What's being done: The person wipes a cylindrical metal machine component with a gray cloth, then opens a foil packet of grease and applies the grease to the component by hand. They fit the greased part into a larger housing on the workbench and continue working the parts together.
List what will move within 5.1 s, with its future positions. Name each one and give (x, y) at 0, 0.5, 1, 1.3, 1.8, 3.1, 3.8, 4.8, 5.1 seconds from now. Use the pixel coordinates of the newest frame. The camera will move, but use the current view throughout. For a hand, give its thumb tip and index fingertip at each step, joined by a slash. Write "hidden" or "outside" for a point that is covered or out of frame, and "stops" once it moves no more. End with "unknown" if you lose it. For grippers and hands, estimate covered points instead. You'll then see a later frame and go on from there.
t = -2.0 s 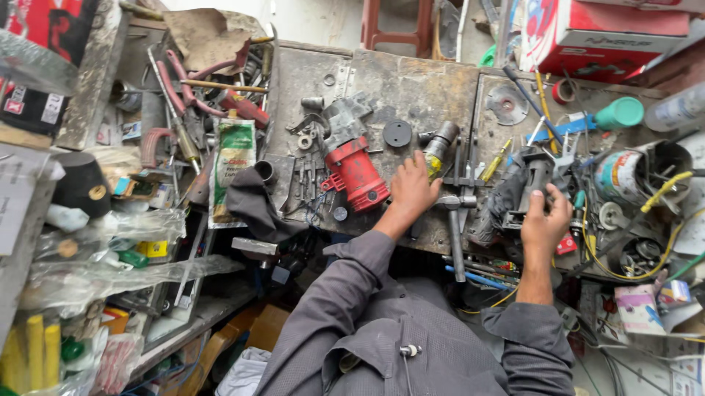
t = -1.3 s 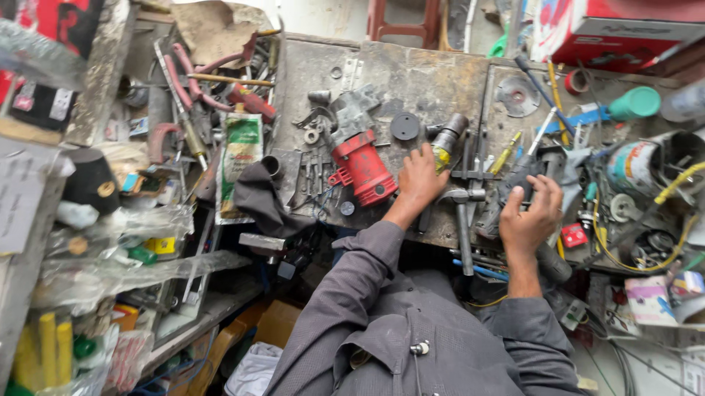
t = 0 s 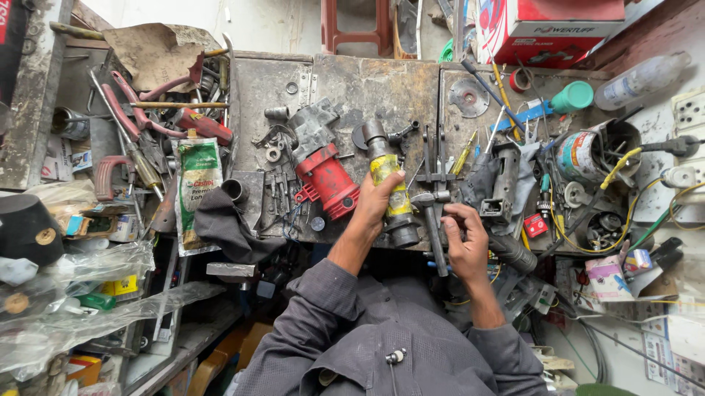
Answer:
yellow-labelled metal cylinder barrel: (389, 184) (409, 186) (397, 169) (393, 152) (393, 152) (382, 172) stops
small grooved metal piston: hidden hidden hidden hidden hidden hidden (217, 79) (445, 257) (447, 270)
left hand: (401, 173)/(397, 169) (406, 164)/(416, 171) (418, 172)/(385, 164) (413, 161)/(372, 141) (402, 180)/(392, 142) (207, 82)/(199, 70) (220, 89)/(212, 71) (440, 269)/(447, 237) (445, 284)/(450, 251)
right hand: (449, 221)/(448, 210) (462, 223)/(458, 209) (472, 217)/(468, 207) (456, 204)/(452, 194) (443, 195)/(441, 185) (469, 203)/(466, 198) (464, 201)/(462, 197) (444, 275)/(466, 250) (451, 285)/(468, 263)

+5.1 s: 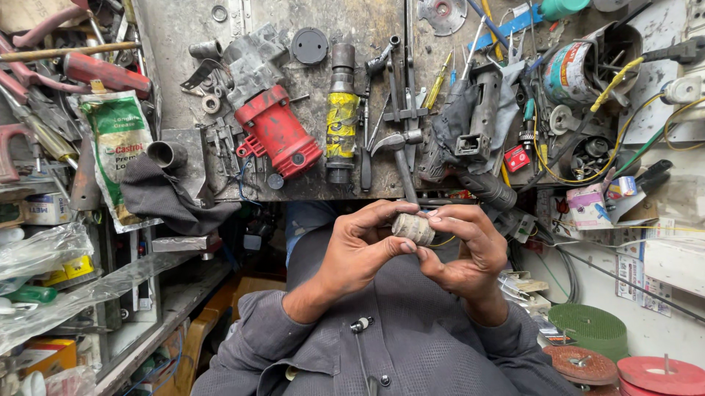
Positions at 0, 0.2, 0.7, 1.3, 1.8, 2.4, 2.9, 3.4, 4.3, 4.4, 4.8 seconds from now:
small grooved metal piston: (413, 229) (413, 229) (412, 229) (408, 222) (403, 222) (403, 227) (401, 225) (383, 193) (396, 167) (402, 167) (445, 169)
light gray cloth: (509, 108) (509, 108) (509, 108) (509, 108) (509, 108) (509, 108) (509, 108) (509, 108) (489, 141) (442, 149) (468, 156)
left hand: (411, 245)/(416, 209) (410, 247)/(415, 211) (410, 243)/(413, 211) (405, 236)/(408, 206) (402, 238)/(404, 206) (400, 243)/(404, 212) (396, 241)/(400, 209) (381, 196)/(382, 186) (384, 160)/(393, 171) (400, 158)/(410, 171) (446, 167)/(441, 172)
right hand: (419, 244)/(436, 220) (421, 249)/(436, 221) (418, 251)/(433, 219) (416, 242)/(426, 213) (418, 232)/(420, 213) (420, 239)/(419, 217) (413, 244)/(416, 215) (469, 143)/(500, 128) (502, 160)/(502, 158) (428, 182)/(434, 175) (458, 172)/(460, 160)

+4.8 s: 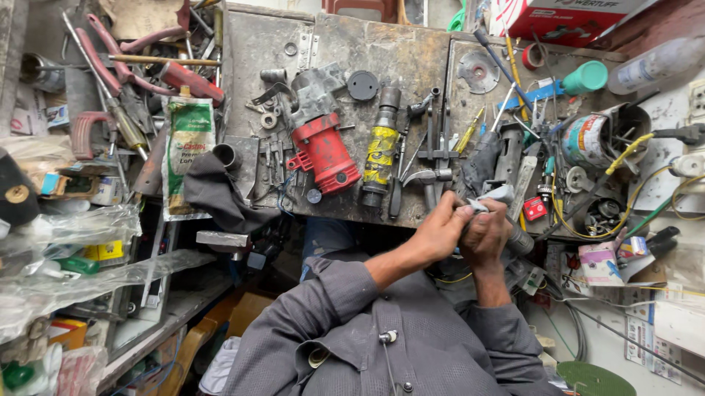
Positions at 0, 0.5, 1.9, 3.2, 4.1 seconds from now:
small grooved metal piston: (467, 209) hidden hidden (420, 204) (422, 213)
light gray cloth: (490, 200) (486, 240) (482, 220) (427, 219) (438, 207)
left hand: (468, 207)/(463, 211) (480, 227)/(482, 208) (454, 216)/(450, 191) (414, 189)/(429, 198) (413, 193)/(441, 209)
right hand: (481, 213)/(482, 203) (495, 199)/(483, 198) (543, 207)/(516, 205) (428, 203)/(426, 190) (436, 208)/(433, 200)

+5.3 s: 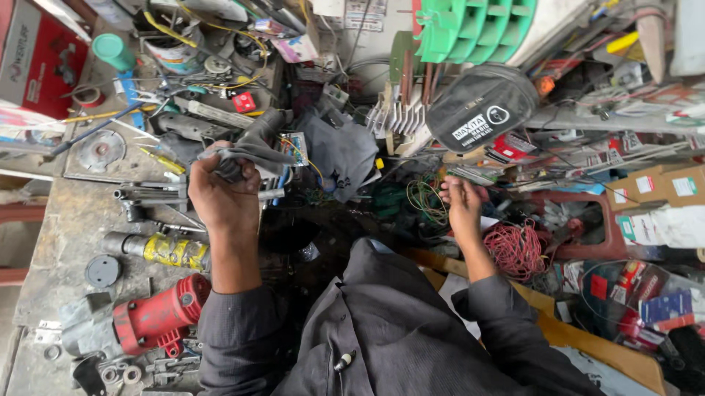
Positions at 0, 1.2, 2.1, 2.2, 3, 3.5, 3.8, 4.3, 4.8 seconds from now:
small grooved metal piston: (228, 167) (261, 188) (269, 201) (269, 203) (262, 212) (271, 208) (271, 212) (287, 241) (262, 247)
light gray cloth: (256, 152) (276, 173) (291, 184) (291, 185) (277, 195) (287, 197) (286, 205) (295, 232) (261, 244)
left hand: (211, 157)/(225, 146) (246, 180)/(259, 165) (255, 194)/(265, 178) (255, 196)/(265, 179) (251, 205)/(259, 190) (261, 200)/(269, 187) (252, 201)/(269, 192) (260, 228)/(292, 222) (232, 239)/(247, 224)
right hand: (454, 179)/(444, 177) (445, 135)/(456, 124) (433, 179)/(471, 144) (434, 180)/(468, 145) (437, 179)/(480, 144) (434, 138)/(453, 111) (433, 126)/(472, 101) (341, 212)/(326, 195) (256, 255)/(245, 245)

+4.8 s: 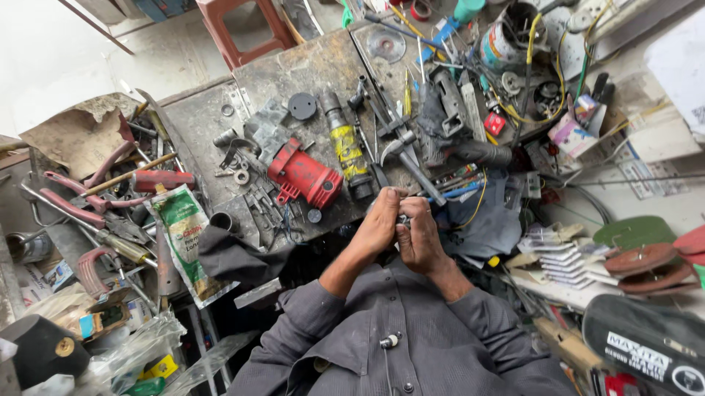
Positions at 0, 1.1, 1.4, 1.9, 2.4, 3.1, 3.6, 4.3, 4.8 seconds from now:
small grooved metal piston: (402, 221) (397, 199) hidden hidden hidden hidden hidden (355, 215) (368, 210)
light gray cloth: (403, 219) (409, 184) (397, 205) (373, 206) (354, 215) (321, 227) (350, 206) (402, 151) (408, 144)
small blue screwdriver: hidden (417, 84) (417, 84) (417, 84) (417, 84) (417, 90) (416, 94) (435, 141) (390, 204)
left hand: (392, 192)/(405, 194) (391, 199)/(387, 186) (384, 195)/(392, 192) (360, 200)/(363, 193) (348, 218)/(347, 221) (333, 231)/(320, 223) (358, 209)/(355, 205) (342, 214)/(354, 199) (354, 207)/(365, 193)
right hand: (399, 224)/(400, 208) (415, 165)/(400, 160) (435, 170)/(403, 167) (520, 124)/(516, 118) (466, 85)/(464, 80) (405, 76)/(413, 67) (414, 67)/(413, 68) (416, 144)/(423, 136) (402, 205)/(394, 198)

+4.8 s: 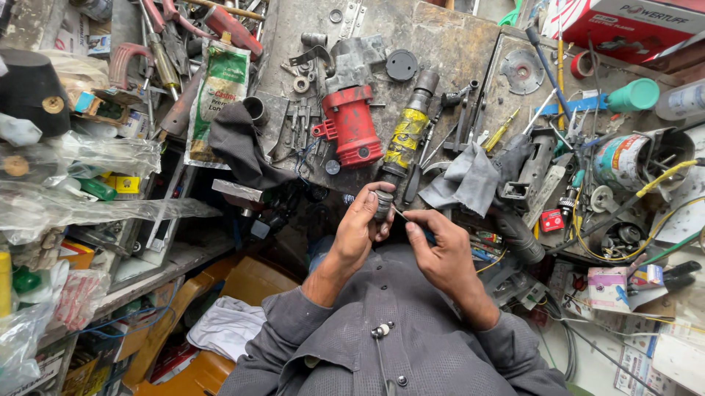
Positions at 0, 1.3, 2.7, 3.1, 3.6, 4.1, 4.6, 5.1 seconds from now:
small grooved metal piston: (381, 206) (391, 212) (399, 219) (403, 225) (402, 217) (384, 210) (368, 202) (371, 205)
small blue screwdriver: (403, 216) (408, 217) (419, 221) (422, 223) (430, 207) (435, 211) stops
thin O-ring seal: hidden hidden hidden hidden hidden (407, 218) (397, 204) (401, 205)
left hand: (372, 193)/(391, 189) (397, 217)/(393, 199) (410, 226)/(406, 211) (411, 239)/(410, 223) (414, 229)/(420, 208) (405, 219)/(404, 206) (388, 200)/(383, 193) (394, 206)/(390, 198)
right hand: (413, 226)/(411, 215) (414, 220)/(405, 221) (425, 227)/(422, 223) (430, 227)/(428, 223) (420, 216)/(421, 207) (420, 216)/(421, 222) (409, 218)/(408, 216) (415, 208)/(408, 205)

